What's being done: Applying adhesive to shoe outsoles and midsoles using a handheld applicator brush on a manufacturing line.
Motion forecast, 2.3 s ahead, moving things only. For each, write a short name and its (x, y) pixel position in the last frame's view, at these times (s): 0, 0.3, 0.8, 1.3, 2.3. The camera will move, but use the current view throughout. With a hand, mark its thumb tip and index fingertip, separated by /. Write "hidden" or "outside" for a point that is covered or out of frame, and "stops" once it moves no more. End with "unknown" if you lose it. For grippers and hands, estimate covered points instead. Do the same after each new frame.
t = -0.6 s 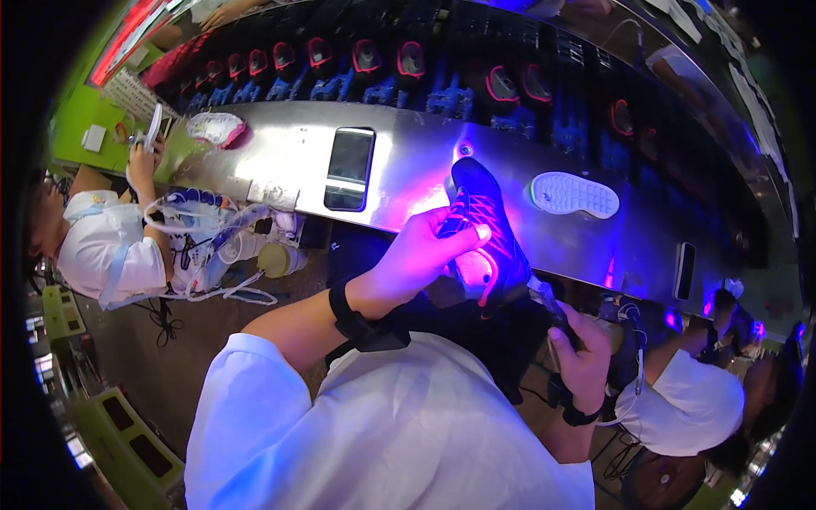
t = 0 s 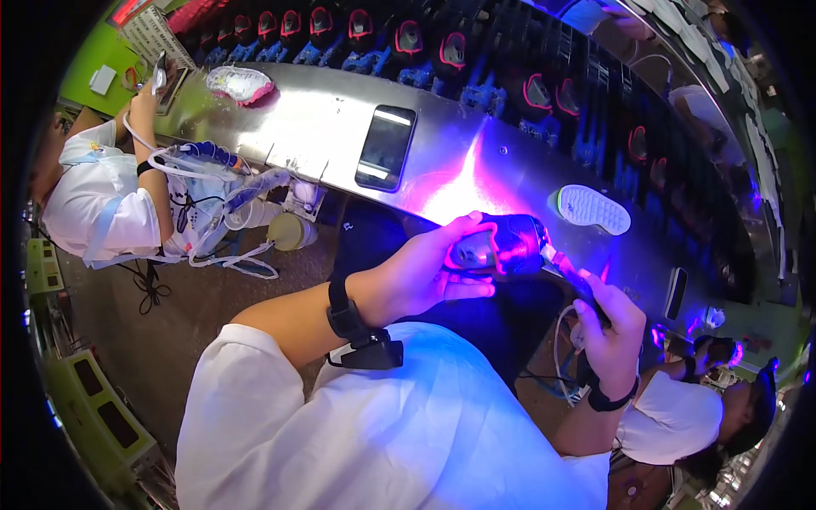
black sneaker with pink laces and trim: (497, 247) (498, 246) (524, 271) (478, 82) (525, 100)
handheld adhesive applicator brush: (576, 282) (572, 265) (575, 286) (586, 281) (587, 283)
left hand: (474, 215)/(494, 234) (472, 221)/(503, 248) (508, 224)/(528, 255) (502, 58)/(479, 42) (525, 72)/(515, 48)

